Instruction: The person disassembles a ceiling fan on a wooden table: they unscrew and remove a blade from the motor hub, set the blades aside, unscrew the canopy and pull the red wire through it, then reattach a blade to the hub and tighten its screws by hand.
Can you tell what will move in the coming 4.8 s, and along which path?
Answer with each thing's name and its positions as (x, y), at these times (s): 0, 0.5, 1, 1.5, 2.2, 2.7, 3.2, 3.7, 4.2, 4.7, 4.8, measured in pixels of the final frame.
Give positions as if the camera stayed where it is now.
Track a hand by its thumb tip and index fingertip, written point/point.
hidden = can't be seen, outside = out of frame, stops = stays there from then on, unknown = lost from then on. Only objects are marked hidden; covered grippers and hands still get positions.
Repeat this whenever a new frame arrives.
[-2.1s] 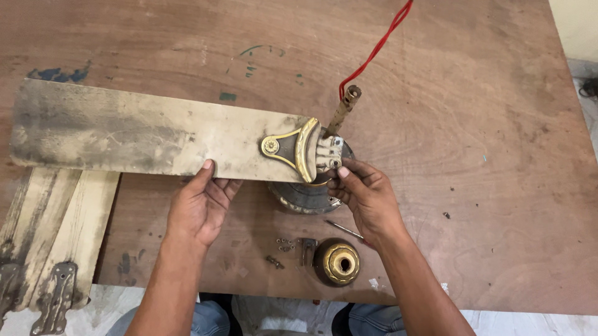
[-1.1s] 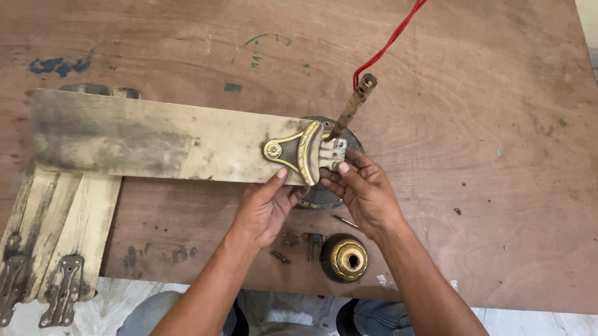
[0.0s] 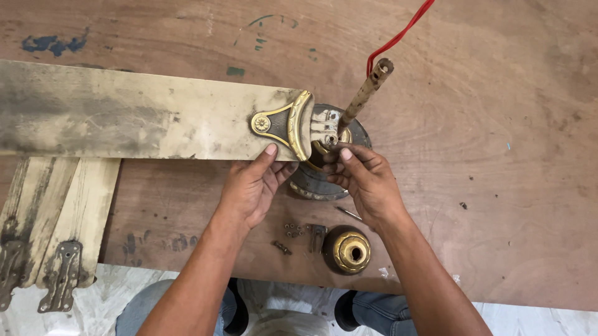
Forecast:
cream fan blade with gold ornament: (154, 117) (164, 113) (161, 103) (178, 105) (156, 115) (158, 115) (162, 112) (166, 94) (160, 107) (171, 107) (172, 110)
left hand: (272, 147)/(277, 136) (277, 151)/(284, 140) (271, 148)/(268, 130) (257, 150)/(268, 142) (274, 152)/(272, 136) (273, 149)/(270, 133) (280, 154)/(279, 138) (231, 146)/(245, 132) (243, 143)/(239, 128) (256, 147)/(248, 134) (256, 148)/(249, 135)
right hand: (344, 154)/(333, 149) (344, 153)/(334, 148) (340, 156)/(336, 141) (332, 167)/(324, 150) (339, 159)/(331, 148) (339, 161)/(332, 145) (338, 166)/(334, 143) (341, 156)/(337, 164) (344, 157)/(338, 143) (346, 152)/(336, 140) (346, 151)/(336, 141)

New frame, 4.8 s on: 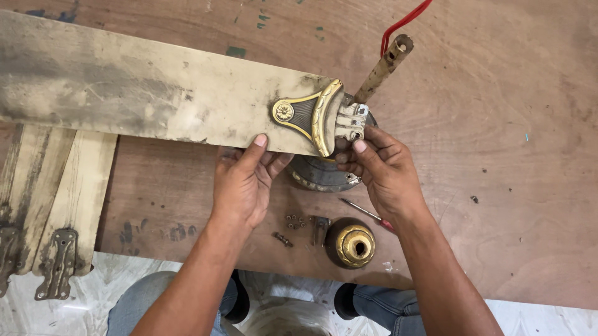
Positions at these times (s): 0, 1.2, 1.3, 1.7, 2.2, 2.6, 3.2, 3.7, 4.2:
cream fan blade with gold ornament: (168, 93) (150, 97) (150, 94) (115, 138) (105, 138) (110, 138) (120, 150) (122, 142) (123, 140)
small metal screw: hidden hidden hidden hidden hidden hidden (301, 191) (305, 186) (276, 133)
left hand: (261, 138)/(252, 123) (235, 136)/(241, 122) (229, 141)/(237, 128) (201, 141)/(194, 133) (215, 146)/(196, 138) (218, 146)/(204, 140) (229, 162)/(209, 156) (230, 156)/(212, 150) (230, 151)/(214, 144)
right hand: (357, 143)/(346, 131) (335, 167)/(324, 145) (333, 166)/(323, 143) (317, 189)/(315, 172) (303, 221)/(302, 212) (298, 221)/(296, 214) (304, 197)/(303, 190) (309, 186)/(304, 176) (279, 132)/(272, 124)

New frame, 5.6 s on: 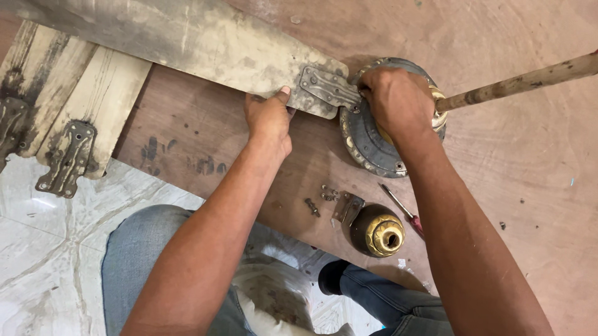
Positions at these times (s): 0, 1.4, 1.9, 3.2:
cream fan blade with gold ornament: (187, 39) (187, 36) (191, 29) (187, 22)
right hand: (367, 86)/(364, 85) (367, 94)/(367, 84) (365, 94)/(373, 88) (378, 93)/(369, 83)

